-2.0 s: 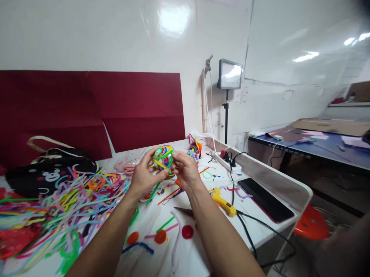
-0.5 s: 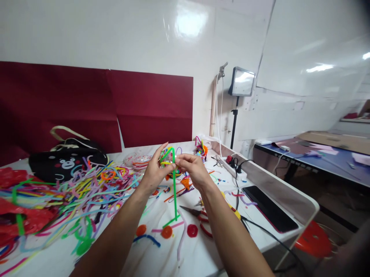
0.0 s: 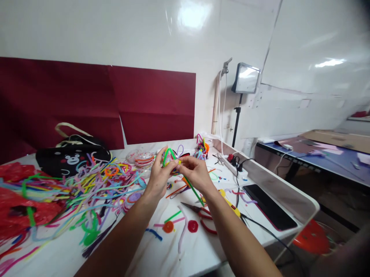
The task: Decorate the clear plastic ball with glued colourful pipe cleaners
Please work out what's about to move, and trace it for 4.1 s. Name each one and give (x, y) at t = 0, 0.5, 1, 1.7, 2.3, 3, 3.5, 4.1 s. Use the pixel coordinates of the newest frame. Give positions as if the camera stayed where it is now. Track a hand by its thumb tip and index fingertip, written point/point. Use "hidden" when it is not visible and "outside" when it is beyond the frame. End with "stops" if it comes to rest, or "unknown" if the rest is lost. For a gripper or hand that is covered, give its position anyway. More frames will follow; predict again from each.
plastic ball decorated with colourful pipe cleaners: (171, 161) (181, 164) (185, 181) (188, 182) (185, 177) (180, 179) stops
long green pipe cleaner: (182, 173) (197, 172) (201, 176) (204, 176) (189, 171) (184, 170) stops
left hand: (178, 160)/(168, 147) (173, 158)/(173, 153) (184, 164)/(183, 175) (193, 175)/(190, 179) (186, 172)/(185, 174) (184, 172)/(181, 175) stops
right hand: (175, 167)/(176, 164) (188, 167)/(190, 164) (197, 178)/(193, 174) (198, 179)/(194, 177) (192, 171)/(194, 172) (190, 170)/(191, 171) stops

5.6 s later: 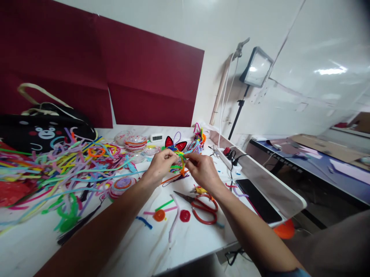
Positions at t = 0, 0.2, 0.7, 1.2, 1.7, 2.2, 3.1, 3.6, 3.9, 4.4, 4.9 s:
plastic ball decorated with colourful pipe cleaners: (177, 162) (178, 162) (177, 163) (175, 166) (176, 166) (177, 166) (179, 166) (180, 167) (184, 169) (191, 180) (191, 176)
long green pipe cleaner: (182, 156) (182, 158) (181, 159) (178, 162) (179, 160) (181, 158) (183, 161) (185, 159) (186, 161) (194, 171) (194, 173)
left hand: (179, 158)/(177, 159) (179, 158)/(178, 159) (180, 158)/(179, 159) (180, 158)/(178, 160) (183, 158)/(179, 162) (182, 157)/(178, 161) (183, 155)/(179, 161) (190, 160)/(183, 159) (191, 164)/(186, 164) (198, 176)/(191, 174) (197, 171)/(191, 170)
right hand: (187, 162)/(181, 159) (185, 163)/(179, 160) (183, 164)/(177, 161) (182, 167)/(177, 163) (182, 168)/(179, 168) (182, 169)/(177, 167) (188, 172)/(183, 169) (190, 172)/(185, 168) (193, 177)/(187, 171) (201, 189)/(194, 180) (201, 186)/(198, 182)

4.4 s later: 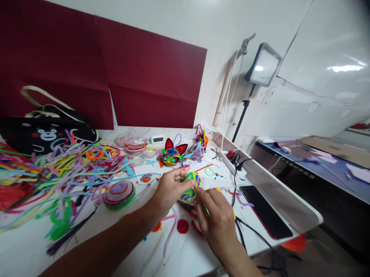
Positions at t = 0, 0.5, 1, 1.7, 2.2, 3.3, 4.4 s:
plastic ball decorated with colourful pipe cleaners: (190, 189) (189, 184) (189, 184) (188, 182) stops
long green pipe cleaner: (193, 179) (193, 181) (193, 182) (193, 181) (194, 182) (192, 182) (195, 187)
left hand: (197, 184)/(189, 182) (196, 179)/(190, 177) (196, 177)/(189, 177) (191, 171)/(188, 170) (191, 172)/(188, 170) (191, 173)/(182, 170) (185, 171)/(184, 170)
right hand: (200, 200)/(193, 189) (200, 196)/(197, 191) (198, 191)/(197, 196) (197, 189)/(197, 192) (199, 190)/(200, 194) (197, 193)/(198, 195) (201, 193)/(199, 195)

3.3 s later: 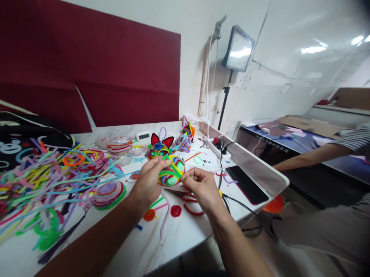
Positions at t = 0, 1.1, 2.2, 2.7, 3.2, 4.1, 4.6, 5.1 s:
plastic ball decorated with colourful pipe cleaners: (172, 172) (171, 171) (170, 171) (172, 168) (165, 166) (168, 167) (167, 167) (153, 159)
long green pipe cleaner: (176, 171) (179, 174) (176, 171) (168, 162) (167, 159) (171, 157) (168, 154) (154, 143)
left hand: (173, 162)/(166, 161) (169, 162)/(168, 161) (173, 161)/(166, 161) (176, 169)/(170, 166) (166, 156)/(160, 158) (167, 157)/(164, 157) (166, 156)/(162, 157) (150, 149)/(148, 149)
right hand: (181, 179)/(183, 181) (185, 179)/(184, 180) (181, 176)/(183, 181) (181, 177)/(185, 181) (195, 164)/(194, 173) (216, 189)/(213, 190) (190, 200)/(191, 196) (200, 207)/(195, 192)

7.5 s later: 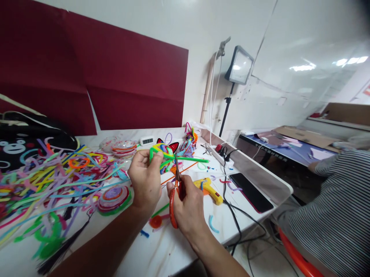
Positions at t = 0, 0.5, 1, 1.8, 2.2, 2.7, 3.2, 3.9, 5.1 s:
plastic ball decorated with colourful pipe cleaners: (162, 158) (163, 158) (165, 162) (174, 167) (179, 169) (189, 182) (187, 180) (189, 169) (189, 172)
long green pipe cleaner: (175, 158) (175, 158) (167, 157) (176, 161) (180, 163) (188, 177) (187, 176) (189, 163) (189, 161)
red-handled scissors: (177, 182) (177, 179) (186, 176) (202, 199) (193, 201) (198, 201) stops
left hand: (161, 152)/(156, 156) (162, 154)/(158, 156) (163, 154)/(160, 158) (177, 157)/(171, 158) (184, 163)/(178, 162) (192, 180)/(191, 181) (194, 181)/(191, 179) (193, 177)/(189, 161) (192, 176)/(191, 161)
right hand: (171, 184)/(173, 183) (174, 179)/(175, 180) (180, 172)/(182, 179) (210, 204)/(199, 198) (199, 203)/(194, 200) (196, 175)/(192, 170) (195, 177)/(197, 179) (199, 166)/(201, 170) (197, 166)/(201, 168)

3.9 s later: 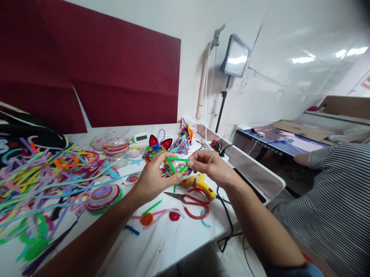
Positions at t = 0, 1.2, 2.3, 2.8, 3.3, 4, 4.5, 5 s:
plastic ball decorated with colourful pipe cleaners: (177, 167) (178, 170) (175, 174) (176, 174) (178, 176) (180, 179) stops
long green pipe cleaner: (177, 160) (178, 158) (173, 164) (176, 164) (177, 166) (173, 185) (174, 188) (176, 188)
left hand: (182, 174)/(178, 159) (181, 174)/(181, 158) (180, 180)/(181, 158) (179, 181)/(183, 162) (180, 181)/(186, 163) (181, 169)/(183, 167) (182, 171)/(182, 171) (180, 171)/(180, 175)
right hand: (186, 163)/(190, 167) (185, 163)/(190, 165) (181, 168)/(186, 170) (182, 173)/(184, 164) (188, 171)/(187, 165) stops

